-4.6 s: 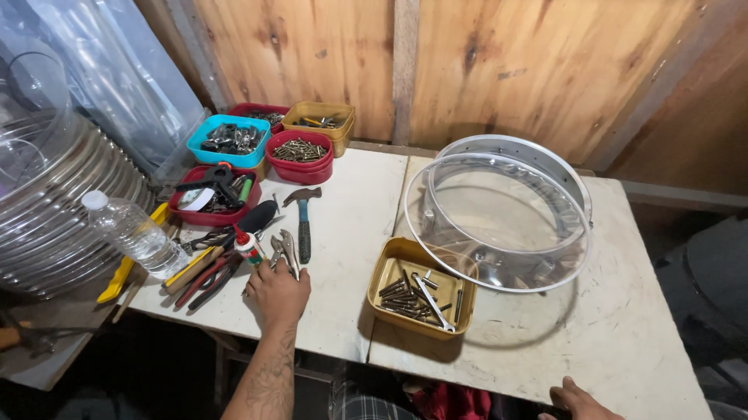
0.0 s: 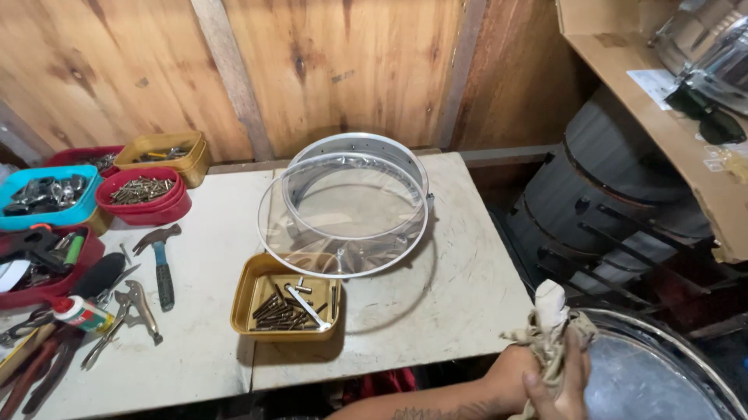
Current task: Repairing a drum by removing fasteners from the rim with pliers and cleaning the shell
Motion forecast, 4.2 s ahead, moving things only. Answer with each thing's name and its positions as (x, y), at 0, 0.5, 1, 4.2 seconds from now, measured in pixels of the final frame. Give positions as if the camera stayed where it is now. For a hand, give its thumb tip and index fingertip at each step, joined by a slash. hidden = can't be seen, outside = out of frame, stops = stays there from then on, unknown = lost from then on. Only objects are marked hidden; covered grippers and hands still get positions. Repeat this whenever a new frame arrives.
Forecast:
beige cleaning rag: (552, 338) (564, 356) (565, 371) (617, 380)
right hand: (534, 378)/(572, 337) (568, 365)/(594, 335) (607, 366)/(577, 358) (657, 372)/(676, 355)

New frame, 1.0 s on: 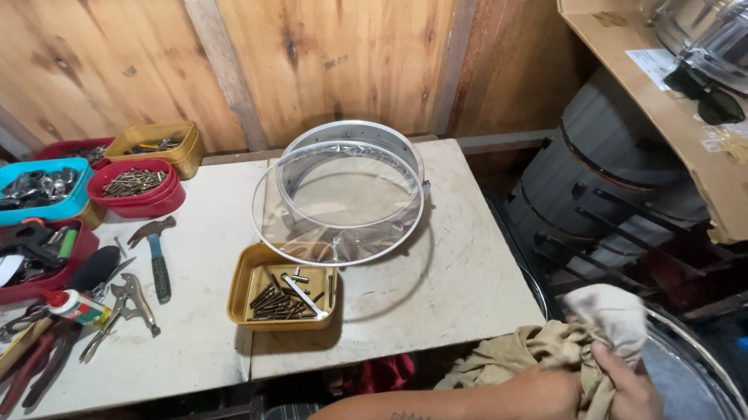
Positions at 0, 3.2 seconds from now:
beige cleaning rag: (561, 350) (612, 358)
left hand: (580, 411)/(576, 405) (214, 299)/(186, 278)
right hand: (602, 344)/(574, 337) (652, 348)/(670, 332)

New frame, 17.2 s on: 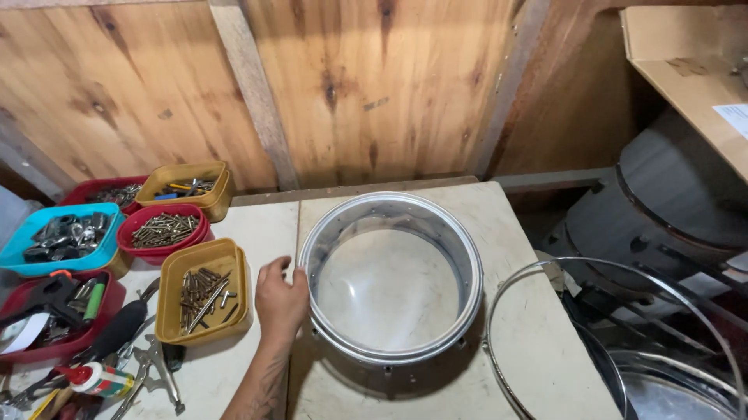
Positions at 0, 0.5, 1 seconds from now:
left hand: (298, 270)/(292, 260) (314, 242)/(307, 233) (302, 250)/(295, 242)

